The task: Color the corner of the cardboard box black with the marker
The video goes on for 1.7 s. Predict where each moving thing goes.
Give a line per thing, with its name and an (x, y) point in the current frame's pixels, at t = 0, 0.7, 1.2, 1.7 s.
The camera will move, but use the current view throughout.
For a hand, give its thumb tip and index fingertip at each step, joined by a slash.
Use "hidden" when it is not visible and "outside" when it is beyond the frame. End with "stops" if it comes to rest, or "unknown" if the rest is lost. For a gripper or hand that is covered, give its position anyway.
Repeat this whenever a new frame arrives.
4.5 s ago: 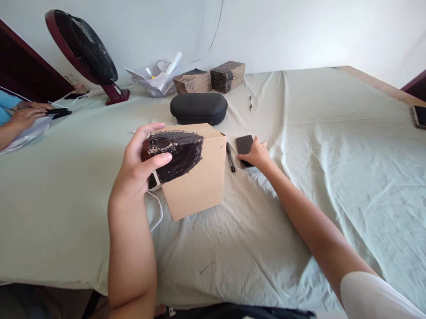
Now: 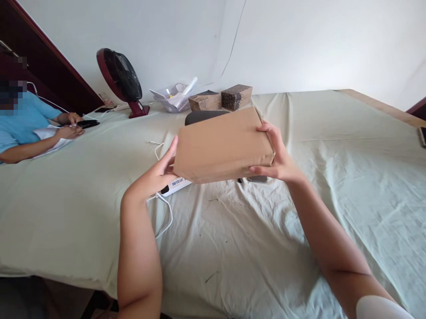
cardboard box with black-colored corner: (224, 146) (216, 148) (229, 138) (231, 150)
left hand: (181, 164)/(175, 135) (193, 181)/(171, 126) (192, 177)/(167, 129) (205, 180)/(188, 133)
right hand: (250, 173)/(251, 127) (243, 182)/(268, 111) (252, 181)/(291, 97) (241, 192)/(256, 112)

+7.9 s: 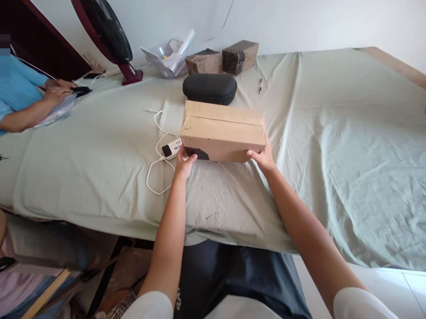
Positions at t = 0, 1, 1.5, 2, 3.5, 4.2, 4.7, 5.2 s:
cardboard box with black-colored corner: (223, 132) (214, 133) (233, 136) (214, 131) (209, 123) (205, 136) (209, 136) (216, 135)
black marker: hidden hidden hidden hidden hidden (234, 130) (239, 120) (258, 148)
left hand: (197, 155)/(192, 139) (201, 161)/(199, 153) (211, 168)/(201, 140) (202, 163)/(203, 147) (190, 128)/(167, 89) (201, 153)/(191, 137) (207, 155)/(197, 138) (210, 155)/(193, 129)
right hand: (245, 155)/(255, 118) (243, 159)/(263, 119) (245, 162)/(274, 102) (233, 134)/(248, 95) (227, 153)/(234, 98) (237, 133)/(236, 126) (240, 118)/(238, 126) (244, 143)/(239, 142)

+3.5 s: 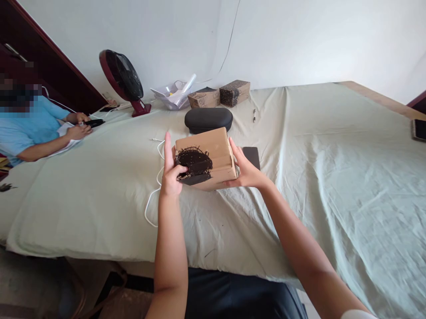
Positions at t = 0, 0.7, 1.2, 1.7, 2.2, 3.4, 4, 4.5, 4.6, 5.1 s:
cardboard box with black-colored corner: (205, 159) (203, 167) (207, 167) (213, 166) (224, 165) (214, 163) (215, 162) (216, 161) (214, 161) (213, 163)
black marker: hidden (232, 158) (235, 151) (254, 177) hidden (234, 202) (247, 171) (260, 160) (260, 168) (233, 193)
left hand: (187, 166)/(169, 132) (199, 184)/(190, 167) (205, 186)/(195, 169) (207, 187)/(192, 161) (217, 196)/(194, 160) (219, 186)/(190, 163) (222, 189)/(188, 164) (221, 190)/(187, 162) (219, 189)/(187, 162) (213, 187)/(185, 161)
right hand: (223, 186)/(228, 136) (234, 162)/(233, 155) (236, 149)/(234, 156) (240, 172)/(236, 171) unknown

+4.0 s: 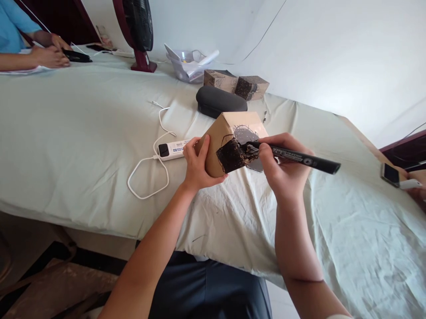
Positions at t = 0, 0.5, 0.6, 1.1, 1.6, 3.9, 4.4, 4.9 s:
cardboard box with black-colored corner: (234, 144) (235, 142) (234, 142) (231, 144) (229, 144) hidden hidden (205, 133)
black marker: (293, 156) (312, 147) (316, 155) (267, 177) (276, 159) (233, 156) (248, 163) (247, 163)
left hand: (229, 175)/(207, 135) (228, 176)/(204, 134) (227, 174)/(203, 134) (224, 170)/(201, 132) (219, 168)/(197, 131) unknown
right hand: (261, 144)/(258, 148) (274, 144)/(272, 151) (273, 148)/(269, 153) (242, 163)/(244, 167) (254, 149)/(256, 150) (232, 155)/(231, 156) (255, 149)/(250, 151) (267, 137)/(247, 159)

